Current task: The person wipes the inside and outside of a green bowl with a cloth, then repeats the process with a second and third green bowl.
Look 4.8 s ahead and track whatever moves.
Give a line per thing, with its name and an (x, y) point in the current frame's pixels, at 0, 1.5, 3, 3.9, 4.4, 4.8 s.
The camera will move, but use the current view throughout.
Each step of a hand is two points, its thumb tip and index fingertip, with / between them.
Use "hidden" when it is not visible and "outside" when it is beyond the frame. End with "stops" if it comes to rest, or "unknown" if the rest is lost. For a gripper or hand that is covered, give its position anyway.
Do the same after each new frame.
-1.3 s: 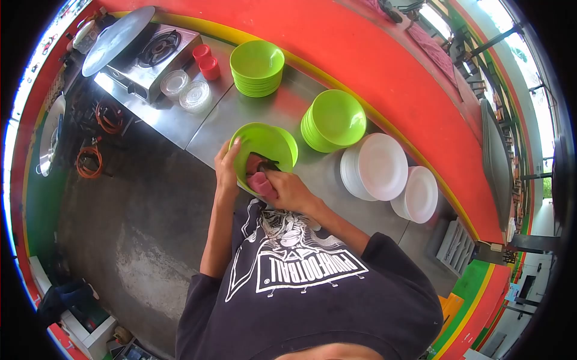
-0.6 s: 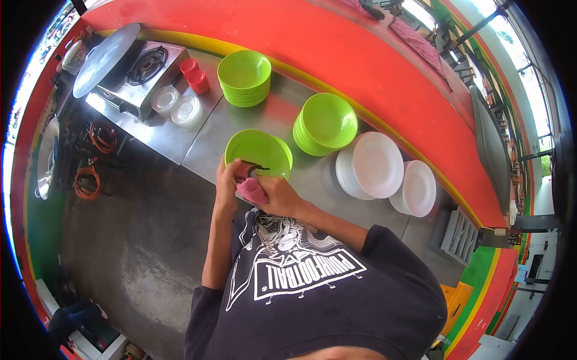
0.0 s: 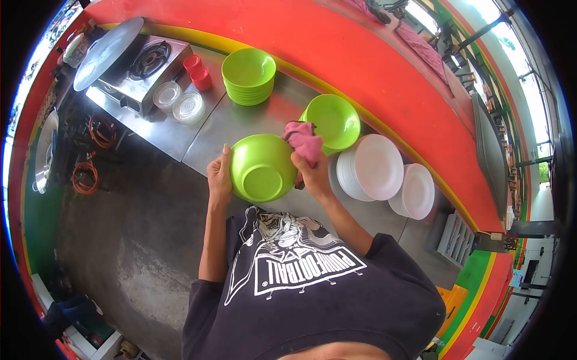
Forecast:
pink cloth with dark edging: (304, 143) (272, 138) (271, 138) (299, 157) (295, 162) (292, 156)
green plastic bowl: (263, 168) (262, 172) (263, 172) (265, 180) (269, 168) (267, 161)
left hand: (226, 147)/(243, 161) (235, 142)/(252, 154) (255, 147)/(258, 168) (239, 176)/(253, 171) (248, 167)/(243, 154) (247, 160)/(242, 146)
right hand: (295, 152)/(291, 141) (272, 148)/(268, 138) (275, 142)/(273, 136) (309, 157)/(297, 153) (294, 161)/(295, 154) (288, 157)/(293, 153)

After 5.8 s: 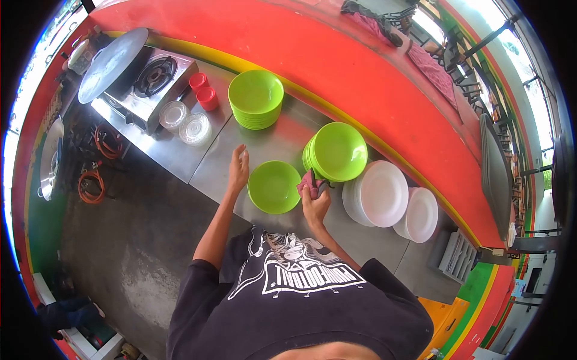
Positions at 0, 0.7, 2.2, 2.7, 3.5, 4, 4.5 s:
pink cloth with dark edging: (312, 184) (278, 128) (279, 134) (254, 184) (272, 192) (262, 217) (266, 218)
green plastic bowl: (255, 92) (255, 92) (273, 164) (276, 178) (264, 187) (264, 191) (269, 194)
left hand: (246, 152)/(243, 145) (242, 100)/(224, 93) (247, 142)/(253, 133) (240, 170)/(252, 168) (239, 181)/(241, 169) (239, 179)/(243, 170) (255, 189)/(259, 175)
right hand: (306, 186)/(315, 182) (283, 109)/(275, 111) (269, 159)/(272, 134) (256, 210)/(250, 184) (269, 220)/(269, 200) (265, 237)/(270, 222) (268, 229)/(270, 218)

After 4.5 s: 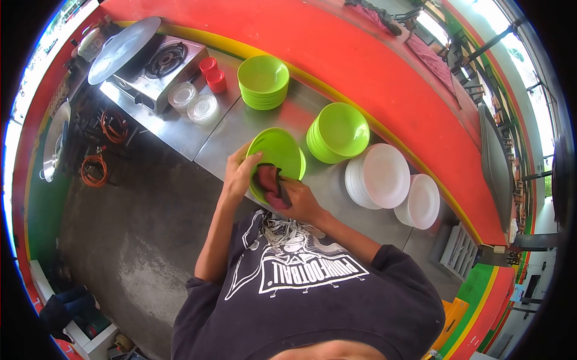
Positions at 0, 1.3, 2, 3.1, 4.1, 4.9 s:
pink cloth with dark edging: (270, 185) (267, 188) (268, 187) (267, 186) (317, 145) (303, 165)
green plastic bowl: (274, 162) (277, 167) (265, 167) (272, 157) (273, 164) (262, 182)
left hand: (261, 153)/(266, 142) (262, 171)/(263, 154) (244, 160)/(253, 149) (254, 163)/(264, 157) (237, 156)/(254, 159) (222, 163)/(244, 167)
right hand: (272, 197)/(275, 185) (259, 200)/(265, 194) (269, 201)/(271, 190) (270, 207)/(273, 192) (306, 148)/(307, 141) (294, 189)/(291, 182)

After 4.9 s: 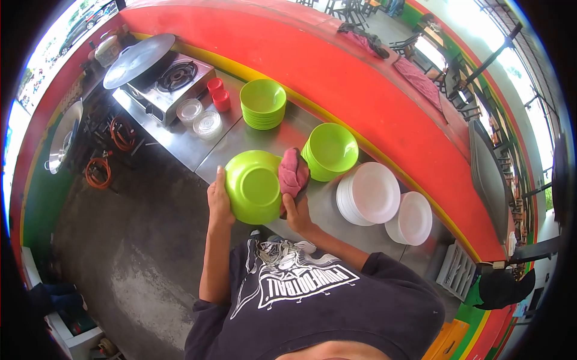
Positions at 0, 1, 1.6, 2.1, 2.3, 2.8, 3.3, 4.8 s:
pink cloth with dark edging: (292, 174) (297, 223) (283, 229) (314, 207) (310, 208) (320, 207) (327, 206) (304, 208)
green plastic bowl: (254, 186) (274, 216) (293, 229) (296, 233) (300, 244) (297, 239) (296, 231) (292, 237)
left hand: (220, 166)/(240, 172) (234, 216)/(252, 207) (250, 218)/(270, 226) (264, 217)/(282, 227) (271, 220)/(285, 234) (263, 218)/(281, 221) (257, 216)/(276, 216) (267, 224)/(276, 234)
right hand: (283, 195)/(281, 189) (286, 246)/(288, 222) (280, 252)/(282, 229) (317, 216)/(308, 211) (317, 212)/(308, 208) (323, 212)/(313, 207) (329, 212)/(320, 205) (309, 198)/(295, 197)

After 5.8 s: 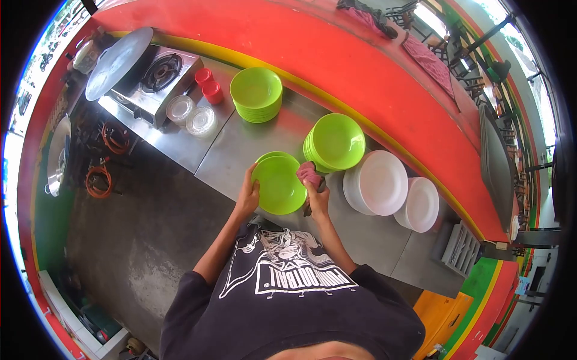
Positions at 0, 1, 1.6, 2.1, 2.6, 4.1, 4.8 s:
pink cloth with dark edging: (310, 176) (304, 177) (290, 157) (285, 147) (288, 123) (263, 197) (283, 234)
green plastic bowl: (279, 184) (276, 172) (280, 175) stops
green plastic bowl: (256, 87) (256, 87) (257, 86) (255, 85) (249, 79) (280, 201) (284, 237)
left hand: (258, 181)/(258, 164) (259, 171)/(256, 156) (244, 94)/(229, 93) (238, 82)/(233, 72) (227, 74)/(228, 66) (246, 193)/(252, 185) (258, 240)/(253, 225)
right hand: (306, 180)/(308, 177) (297, 182)/(303, 179) (306, 150)/(301, 143) (301, 138)/(294, 131) (299, 119)/(299, 112) (263, 224)/(262, 213) (286, 251)/(287, 240)

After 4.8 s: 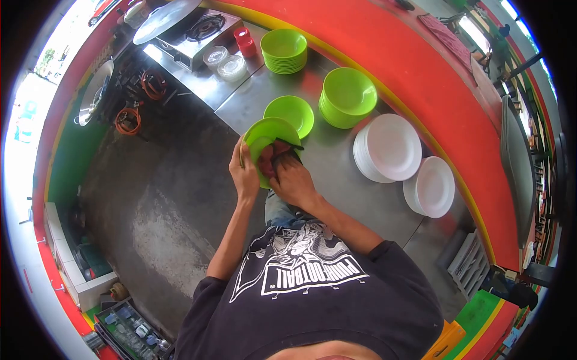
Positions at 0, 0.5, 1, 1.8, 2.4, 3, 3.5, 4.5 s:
pink cloth with dark edging: (275, 157) (279, 151) (272, 172) (264, 175) (267, 181) (268, 186) (266, 180) (264, 192)
green plastic bowl: (271, 149) (288, 149) (281, 148) (270, 149) (271, 152) (272, 156) (267, 153) (264, 163)
left hand: (245, 144)/(246, 134) (262, 146)/(262, 135) (251, 137)/(256, 129) (241, 140)/(249, 133) (253, 153)/(254, 140) (254, 154)/(257, 142) (248, 149)/(253, 141) (243, 159)/(252, 149)
right hand: (274, 176)/(278, 165) (273, 177)/(273, 163) (274, 192)/(276, 180) (265, 196)/(265, 182) (268, 197)/(263, 181) (269, 200)/(267, 187) (268, 194)/(266, 180) (268, 205)/(266, 193)

